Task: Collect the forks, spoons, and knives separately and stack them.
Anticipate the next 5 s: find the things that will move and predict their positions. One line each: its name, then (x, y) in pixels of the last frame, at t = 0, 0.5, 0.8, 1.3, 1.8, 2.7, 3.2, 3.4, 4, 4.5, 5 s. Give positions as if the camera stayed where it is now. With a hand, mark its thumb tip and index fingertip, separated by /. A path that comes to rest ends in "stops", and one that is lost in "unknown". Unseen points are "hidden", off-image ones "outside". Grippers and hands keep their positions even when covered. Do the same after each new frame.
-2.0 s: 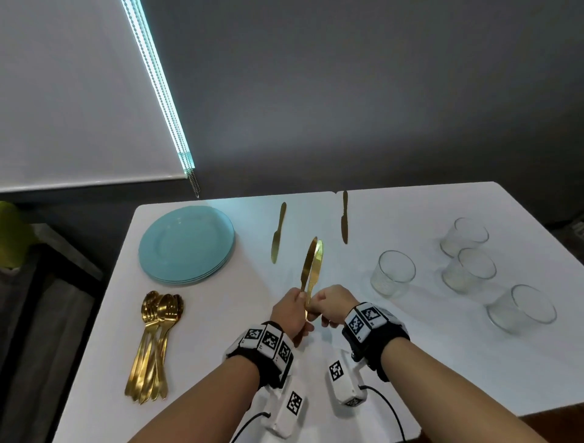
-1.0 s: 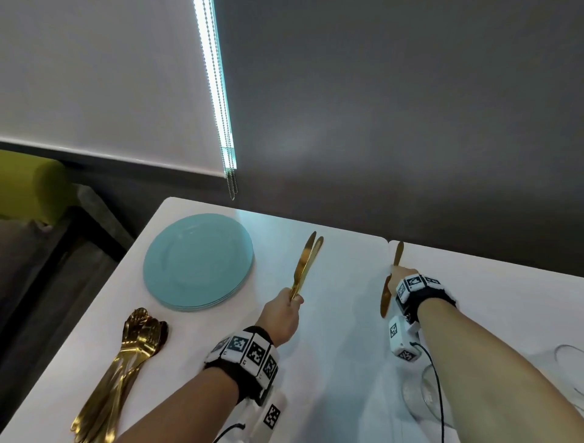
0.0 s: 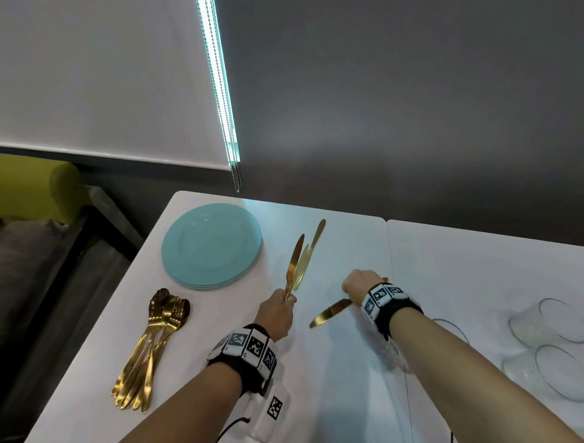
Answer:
bunch of gold knives: (293, 275) (287, 276) (278, 270) (280, 267) (261, 269) (267, 289) (272, 314) (259, 322) (205, 338) (196, 335) (192, 336)
gold knife: (348, 302) (339, 323) (321, 294) (284, 272) hidden hidden hidden hidden hidden hidden hidden
gold knife: (309, 253) (309, 253) (309, 253) (309, 253) (310, 255) (325, 309) hidden hidden hidden hidden hidden
left hand: (290, 293)/(293, 301) (287, 294)/(290, 302) (278, 291)/(285, 296) (279, 283)/(285, 289) (262, 283)/(261, 293) (267, 303)/(269, 311) (270, 333)/(268, 339) (251, 343)/(247, 342) (188, 364)/(182, 355) (196, 363)/(180, 361) (194, 364)/(178, 352)
right hand: (359, 285)/(355, 295) (348, 326)/(352, 320) (327, 305)/(330, 308) (286, 283)/(286, 285) (324, 265)/(307, 243) (331, 315)/(336, 319) (272, 336)/(270, 344) (261, 344)/(258, 351) (270, 366)/(265, 374) (279, 374)/(276, 378) (285, 380)/(282, 387)

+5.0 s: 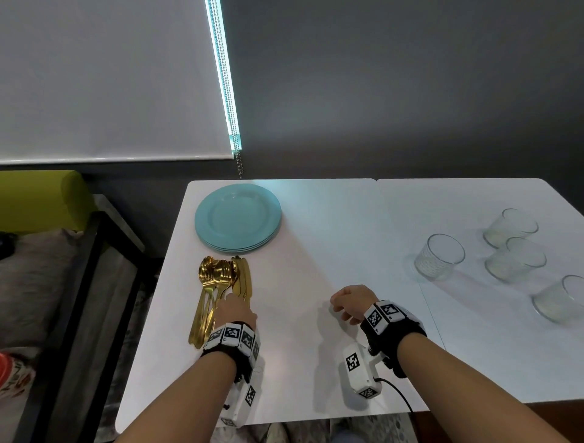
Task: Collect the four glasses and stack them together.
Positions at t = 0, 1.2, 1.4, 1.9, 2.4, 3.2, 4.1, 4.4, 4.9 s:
clear glass: (440, 256) (435, 255) (434, 255) (425, 253) (341, 226) (296, 229) (294, 225) stops
clear glass: (516, 259) (516, 259) (518, 258) (513, 255) (411, 231) (335, 227) stops
left hand: (252, 309)/(234, 305) (449, 278)/(410, 255) (455, 274)/(415, 251) (436, 275)/(411, 251) (354, 244)/(329, 226) (311, 244)/(284, 230) (308, 256)/(287, 259) (392, 272)/(392, 271) (496, 281)/(475, 275)
right hand: (333, 300)/(333, 303) (495, 278)/(533, 281) (491, 272)/(521, 272) (485, 265)/(509, 260) (397, 251)/(409, 235) (323, 247)/(340, 230) (352, 263)/(361, 247) (434, 288)/(436, 283) (554, 327)/(576, 325)

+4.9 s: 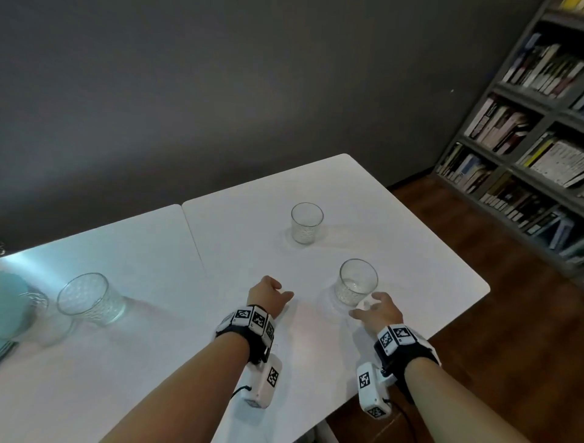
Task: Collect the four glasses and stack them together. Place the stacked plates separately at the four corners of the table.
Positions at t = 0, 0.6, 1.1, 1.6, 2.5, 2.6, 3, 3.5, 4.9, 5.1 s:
clear glass: (307, 223) (307, 223) (307, 221) (256, 254) (34, 371) (33, 372) (29, 369) (27, 368) (24, 372) (24, 372)
clear glass: (356, 281) (354, 270) (363, 256) (319, 248) (129, 338) (120, 339) (108, 339) (94, 338) (81, 343) (81, 343)
stack of teal plates: (9, 311) (9, 311) (9, 311) (9, 311) (9, 311) (9, 311) (9, 311) (9, 311) outside outside
left hand: (291, 290)/(278, 287) (313, 246)/(282, 230) (319, 236)/(293, 220) (273, 271)/(245, 253) (65, 386)/(28, 366) (63, 389)/(25, 367) (61, 384)/(25, 361) (57, 385)/(22, 360) outside outside
right hand: (349, 313)/(371, 298) (341, 289)/(359, 269) (352, 276)/(364, 256) (303, 271)/(319, 251) (119, 373)/(151, 330) (109, 375)/(143, 331) (98, 374)/(134, 328) (82, 375)/(126, 324) (158, 357)/(180, 326) (160, 357)/(182, 327)

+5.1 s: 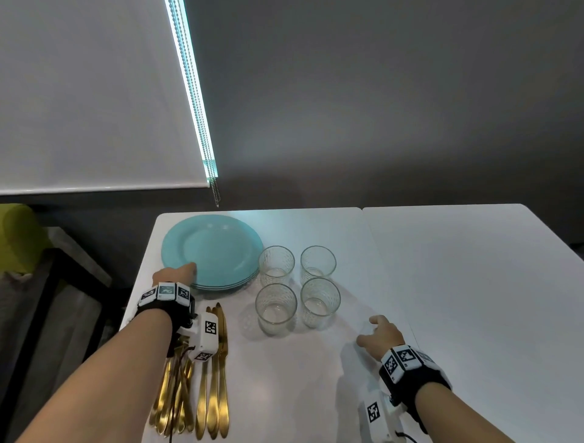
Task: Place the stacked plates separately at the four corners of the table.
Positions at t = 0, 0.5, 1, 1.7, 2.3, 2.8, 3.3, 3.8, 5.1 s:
stack of teal plates: (213, 251) (205, 238) (273, 179) (452, 244) (430, 227) (430, 228) (435, 231) (445, 246) (367, 217)
teal plate: hidden hidden hidden (465, 239) (545, 249) (535, 243) (528, 242) stops
left hand: (195, 268)/(183, 279) (183, 242)/(160, 253) (239, 193)/(226, 188) (433, 234)/(420, 229) (423, 212)/(408, 217) (423, 213)/(408, 217) (426, 214)/(414, 218) (429, 226)/(422, 229) (358, 212)/(346, 217)
right hand: (360, 339)/(371, 320) (375, 343)/(387, 323) (399, 249)/(395, 256) (511, 251)/(524, 246) (583, 270)/(574, 268) (556, 259)/(547, 261) (541, 248)/(543, 265) (501, 235)/(489, 243) (461, 259)/(455, 255)

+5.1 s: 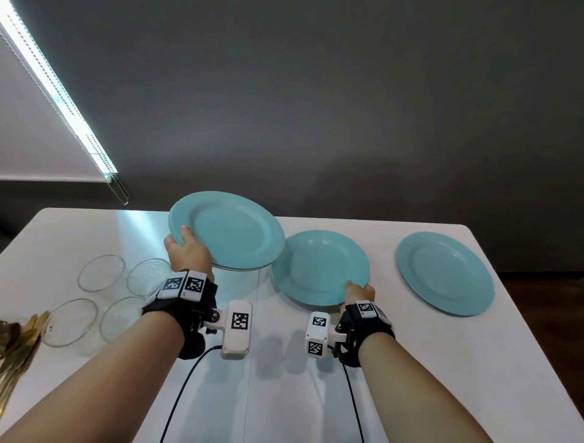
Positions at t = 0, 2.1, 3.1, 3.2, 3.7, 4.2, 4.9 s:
teal plate: (320, 268) (305, 263) stops
teal plate: hidden (459, 406) (501, 416) (497, 414) (492, 406) stops
teal plate: hidden (298, 389) (365, 426) (365, 428) (361, 442) outside outside
left hand: (184, 225)/(185, 229) (263, 319)/(269, 322) (308, 355)/(310, 357) (308, 357)/(309, 359) (305, 366)/(307, 369) (276, 387)/(283, 392) (262, 423)/(244, 417)
right hand: (345, 287)/(346, 281) outside outside outside outside outside outside

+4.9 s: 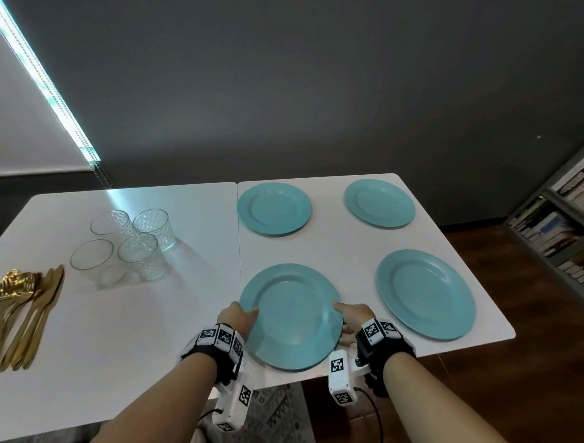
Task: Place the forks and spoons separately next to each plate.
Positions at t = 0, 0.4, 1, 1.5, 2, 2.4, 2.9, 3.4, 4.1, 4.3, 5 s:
bunch of gold forks and spoons: (11, 306) (11, 306) (11, 306) (9, 313) (0, 312) (32, 251) (134, 269) (213, 271) (265, 281) (265, 282) (265, 292)
gold spoon: hidden hidden hidden hidden hidden hidden (145, 261) (259, 269) (351, 304) (347, 304) (340, 290)
left hand: (255, 308)/(240, 313) (245, 303)/(228, 300) (37, 301)/(22, 299) (26, 314)/outside (4, 314)/(7, 322) (42, 245)/(40, 252) (137, 266)/(139, 270) (220, 266)/(217, 271) (276, 273)/(272, 280) (272, 277)/(273, 280) (270, 291)/(272, 291)
right hand: (331, 307)/(334, 317) (329, 297)/(335, 306) (159, 300)/(168, 298) (150, 308)/(155, 307) (150, 309)/(152, 308) (103, 281)/(112, 280) (139, 268)/(134, 274) (260, 268)/(256, 275) (357, 307)/(358, 312) (348, 309)/(350, 316) (339, 289)/(334, 296)

